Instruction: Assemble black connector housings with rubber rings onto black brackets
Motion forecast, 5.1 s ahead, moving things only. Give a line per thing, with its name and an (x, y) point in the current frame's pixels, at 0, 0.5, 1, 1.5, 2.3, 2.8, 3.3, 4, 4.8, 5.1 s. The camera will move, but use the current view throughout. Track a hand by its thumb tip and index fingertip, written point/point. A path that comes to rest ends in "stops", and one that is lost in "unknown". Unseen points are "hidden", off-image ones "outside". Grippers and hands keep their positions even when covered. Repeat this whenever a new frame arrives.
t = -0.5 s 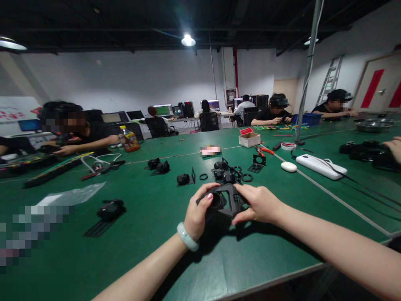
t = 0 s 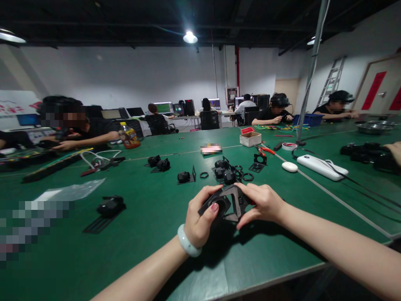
adjustable wrench with red and black handle: (241, 201) (242, 199) (245, 195) (256, 176) (275, 173) (275, 176) (276, 177) stops
black connector housing with attached bracket: (217, 207) (219, 203) (222, 197) (208, 193) hidden hidden hidden hidden (139, 203) (139, 203)
left hand: (217, 206)/(223, 192) (217, 204)/(221, 189) (220, 196)/(221, 184) (215, 193)/(215, 178) (163, 183)/(148, 185) (164, 188)/(150, 189) (159, 189)/(144, 187) (160, 193)/(143, 188) (187, 183)/(179, 171) (197, 182)/(189, 168)
right hand: (242, 231)/(236, 186) (243, 228)/(236, 183) (244, 219)/(240, 182) (254, 193)/(258, 178) (272, 182)/(278, 178) (273, 183)/(282, 182) (274, 184)/(283, 182) (275, 185)/(285, 182) (274, 185)/(282, 176) (273, 185)/(281, 176)

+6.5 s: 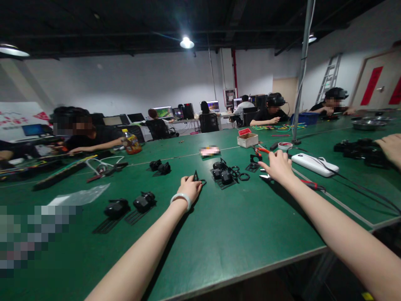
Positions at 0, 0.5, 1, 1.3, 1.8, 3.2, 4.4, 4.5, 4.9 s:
black slotted bracket: (196, 176) (204, 183) (226, 195) (228, 198) (226, 198) (229, 200) stops
black ring: (202, 182) (211, 191) (219, 194) (225, 197) (235, 201) hidden hidden hidden hidden
left hand: (202, 185)/(203, 185) (212, 195)/(209, 197) (228, 209)/(232, 204) (227, 212)/(231, 194) (226, 209)/(223, 194) (228, 211)/(227, 194) (227, 217)/(231, 196) (227, 218)/(230, 196) (229, 220)/(230, 195)
right hand: (260, 162)/(271, 158) (240, 187)/(239, 187) (231, 215)/(223, 193) (233, 211)/(228, 199) (234, 212)/(229, 202) (233, 216)/(223, 191) (237, 214)/(225, 188) (237, 212)/(226, 190) (237, 208)/(226, 193)

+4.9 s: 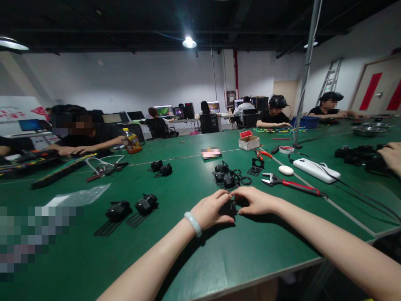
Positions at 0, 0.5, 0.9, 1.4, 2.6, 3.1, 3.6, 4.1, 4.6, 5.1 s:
black ring: hidden (241, 200) (240, 197) (236, 197) (232, 201) stops
left hand: (234, 224)/(234, 200) (238, 223)/(231, 191) (237, 217)/(232, 192) (233, 214)/(229, 193) (225, 208)/(229, 191) (226, 208)/(230, 191) (233, 217)/(232, 192) stops
right hand: (242, 213)/(231, 197) (242, 209)/(230, 196) (243, 202)/(233, 193) (238, 202)/(233, 194) (235, 208)/(230, 198) (235, 209)/(229, 199) (234, 209)/(230, 199) (234, 210)/(230, 200) (234, 208)/(231, 200) (234, 205)/(230, 200)

